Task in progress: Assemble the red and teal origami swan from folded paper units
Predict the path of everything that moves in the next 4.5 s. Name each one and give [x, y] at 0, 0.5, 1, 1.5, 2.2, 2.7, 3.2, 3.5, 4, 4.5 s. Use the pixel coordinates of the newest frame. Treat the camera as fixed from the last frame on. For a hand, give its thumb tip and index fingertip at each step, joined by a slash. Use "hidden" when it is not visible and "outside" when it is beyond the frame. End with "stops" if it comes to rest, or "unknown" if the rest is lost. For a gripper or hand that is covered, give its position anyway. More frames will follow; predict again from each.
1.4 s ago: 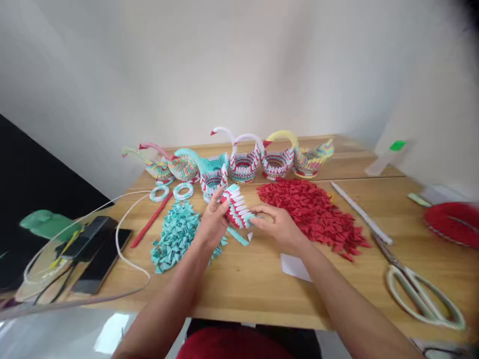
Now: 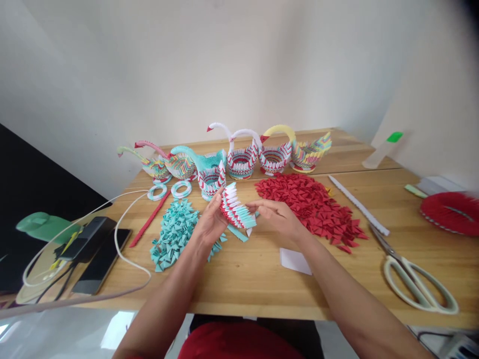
partial red, white and teal origami swan body: [237, 208] [232, 206] [251, 206] [245, 203] [240, 203] [241, 204] [235, 201] [242, 200] [237, 201] [222, 204]
teal folded paper unit: hidden hidden hidden hidden hidden hidden [256, 208] [266, 200] [266, 200] [258, 203]
left hand: [223, 195]/[225, 187] [215, 191]/[227, 189] [253, 217]/[233, 185] [246, 210]/[226, 182] [250, 215]/[230, 183] [249, 212]/[229, 185] [243, 208]/[226, 183] [247, 204]/[229, 178] [238, 203]/[221, 183] [211, 215]/[211, 194]
right hand: [257, 209]/[244, 205] [247, 223]/[239, 218] [260, 199]/[255, 205] [271, 190]/[253, 203] [249, 213]/[249, 215] [249, 213]/[255, 218] [253, 212]/[251, 211] [263, 202]/[262, 201] [262, 202]/[262, 199] [255, 205]/[254, 203]

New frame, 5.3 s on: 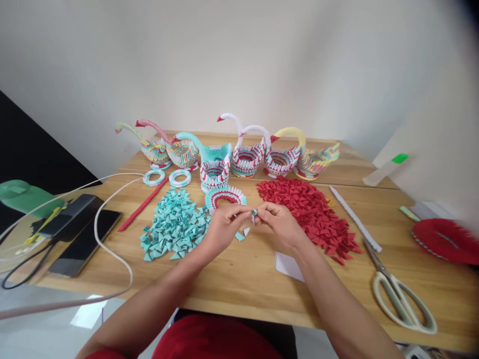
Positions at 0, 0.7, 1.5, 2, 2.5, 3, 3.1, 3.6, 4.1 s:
left hand: [252, 213]/[257, 212] [246, 212]/[250, 212] [253, 220]/[255, 214] [250, 220]/[248, 223] [251, 214]/[247, 219] [251, 213]/[248, 213] [252, 214]/[249, 211] [254, 223]/[250, 213] [250, 216]/[248, 218]
right hand: [256, 210]/[256, 218] [253, 212]/[249, 210] [256, 214]/[250, 210] [251, 218]/[247, 215] [255, 214]/[248, 209] [253, 216]/[246, 214] stops

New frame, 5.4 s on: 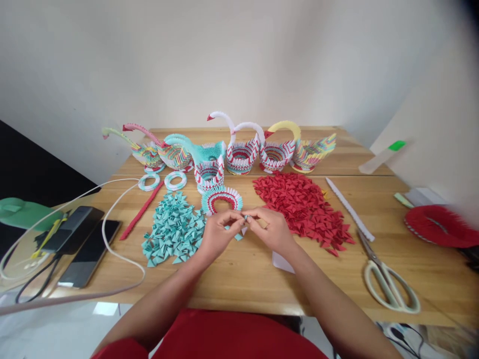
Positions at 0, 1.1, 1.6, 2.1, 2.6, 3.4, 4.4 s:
left hand: [244, 220]/[244, 225] [248, 220]/[241, 217] [245, 218]/[239, 214] stops

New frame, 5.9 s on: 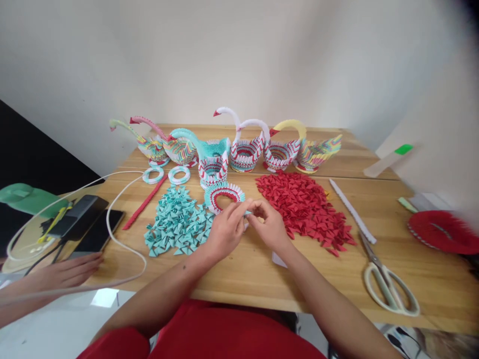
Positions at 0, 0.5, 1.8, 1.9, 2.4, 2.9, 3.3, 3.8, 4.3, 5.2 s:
left hand: [239, 217]/[251, 200] [244, 213]/[237, 190] [245, 215]/[245, 201] [244, 213]/[245, 205] [243, 214]/[243, 215] [250, 217]/[246, 209] [245, 212]/[243, 217] [245, 210]/[243, 217] [244, 215]/[242, 209] [243, 212]/[247, 212]

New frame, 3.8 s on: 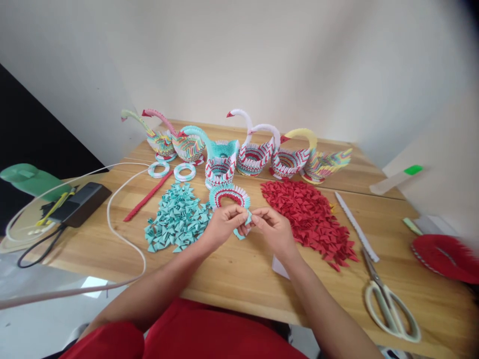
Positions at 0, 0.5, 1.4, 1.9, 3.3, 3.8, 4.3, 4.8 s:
partial red, white and teal origami swan body: [229, 199] [229, 199] [229, 199] [229, 199] [230, 201] [242, 206] [242, 195] [243, 198]
teal folded paper unit: [249, 217] [249, 216] [251, 218] [252, 217] hidden hidden [266, 202] [262, 209]
left hand: [252, 215]/[249, 221] [250, 219]/[248, 213] [250, 216]/[253, 217] [251, 220]/[253, 221] [213, 222]/[213, 210] [240, 213]/[237, 214] [244, 203]/[243, 192] [248, 214]/[247, 199]
right hand: [252, 216]/[250, 217] [251, 216]/[249, 214] [250, 218]/[249, 216] [255, 217]/[255, 219] [249, 209]/[247, 210] [261, 205]/[259, 205] [265, 204]/[263, 201] [263, 209]/[260, 208]

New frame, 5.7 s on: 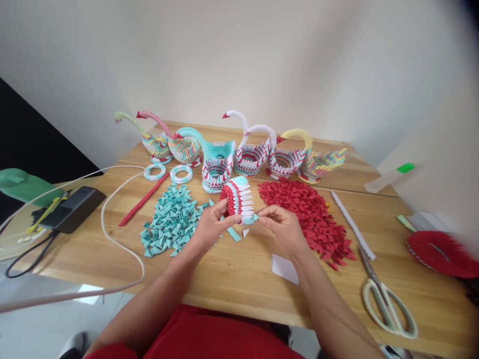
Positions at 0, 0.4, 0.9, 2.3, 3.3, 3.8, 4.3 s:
right hand: [257, 217]/[258, 216] [255, 217]/[258, 215] [255, 218]/[257, 217] [253, 216]/[257, 215] [250, 217]/[246, 213] [253, 214]/[249, 214] [254, 217]/[248, 216]

